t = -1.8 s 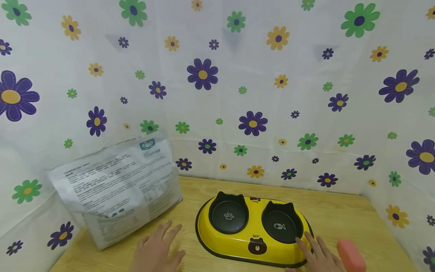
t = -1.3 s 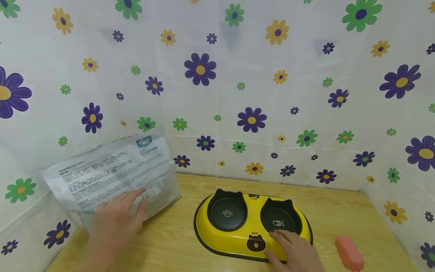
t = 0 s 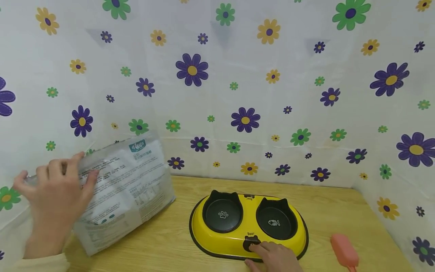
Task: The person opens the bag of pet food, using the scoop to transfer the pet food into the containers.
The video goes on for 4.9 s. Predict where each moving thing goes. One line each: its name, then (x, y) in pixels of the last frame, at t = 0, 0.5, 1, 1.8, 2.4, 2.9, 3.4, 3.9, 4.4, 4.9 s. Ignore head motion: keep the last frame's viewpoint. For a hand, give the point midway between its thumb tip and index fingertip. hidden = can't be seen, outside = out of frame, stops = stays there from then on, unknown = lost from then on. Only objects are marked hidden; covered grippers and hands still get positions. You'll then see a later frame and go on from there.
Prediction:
teal and white pet food bag: (116, 192) (117, 194) (116, 199) (112, 199) (108, 201) (110, 202) stops
left hand: (90, 160) (98, 172) (102, 171) (106, 170) (111, 172) (112, 172) (114, 173) (116, 173) (117, 177) (112, 171)
right hand: (239, 250) (229, 251) (177, 220) (142, 168) (128, 164) (129, 166) (126, 167) (130, 163) (138, 165) (139, 165)

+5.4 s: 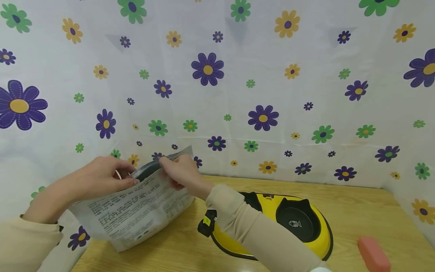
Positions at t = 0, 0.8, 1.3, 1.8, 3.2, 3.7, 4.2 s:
teal and white pet food bag: (135, 202) (164, 222) (167, 221) (161, 208) (163, 207) stops
left hand: (138, 178) (161, 204) (161, 193) (159, 179) (152, 183) (149, 196) (147, 197)
right hand: (162, 167) (191, 205) (190, 220) (183, 208) (193, 202) (197, 205) (200, 208)

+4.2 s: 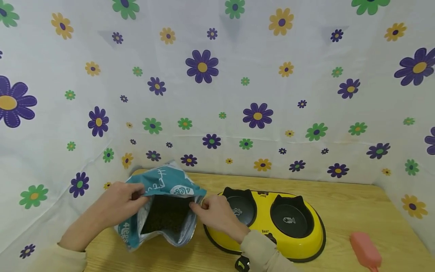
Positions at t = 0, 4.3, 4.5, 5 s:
pink plastic scoop: (366, 251) (260, 223) (227, 231) (196, 222)
right hand: (195, 206) (263, 235) (232, 241) (201, 232)

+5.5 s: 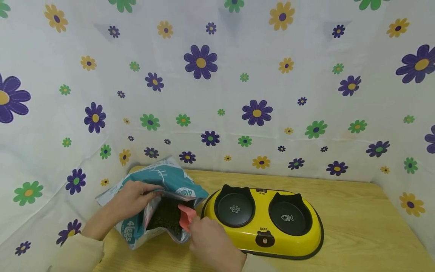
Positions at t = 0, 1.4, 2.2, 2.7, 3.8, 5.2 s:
pink plastic scoop: (187, 217) (178, 223) (177, 220) (181, 221) (221, 211) (245, 204)
right hand: (192, 230) (183, 226) (184, 227) (185, 227) (225, 220) (244, 214)

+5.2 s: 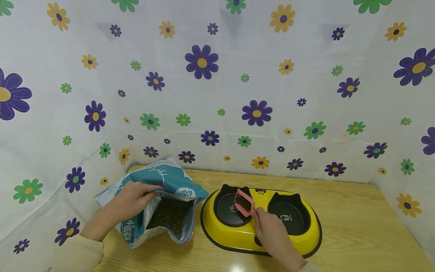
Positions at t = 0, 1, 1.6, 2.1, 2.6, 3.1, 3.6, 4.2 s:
pink plastic scoop: (245, 203) (244, 201) (243, 200) (248, 200) (222, 217) (201, 231) (189, 232) (183, 227)
right hand: (243, 213) (244, 212) (245, 210) (244, 209) (229, 222) (210, 234) (195, 234) (186, 228)

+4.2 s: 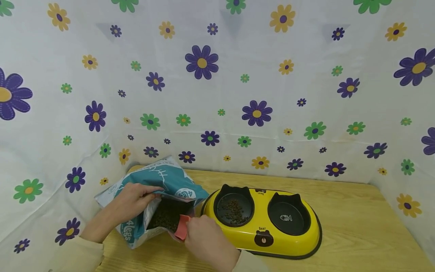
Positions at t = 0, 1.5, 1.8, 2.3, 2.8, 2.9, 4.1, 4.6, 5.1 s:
pink plastic scoop: (183, 227) (180, 226) (177, 224) (173, 222) (176, 215) (176, 215) (240, 199) (245, 203) (244, 201)
right hand: (186, 228) (186, 226) (182, 224) (180, 225) (185, 221) (185, 221) (242, 210) stops

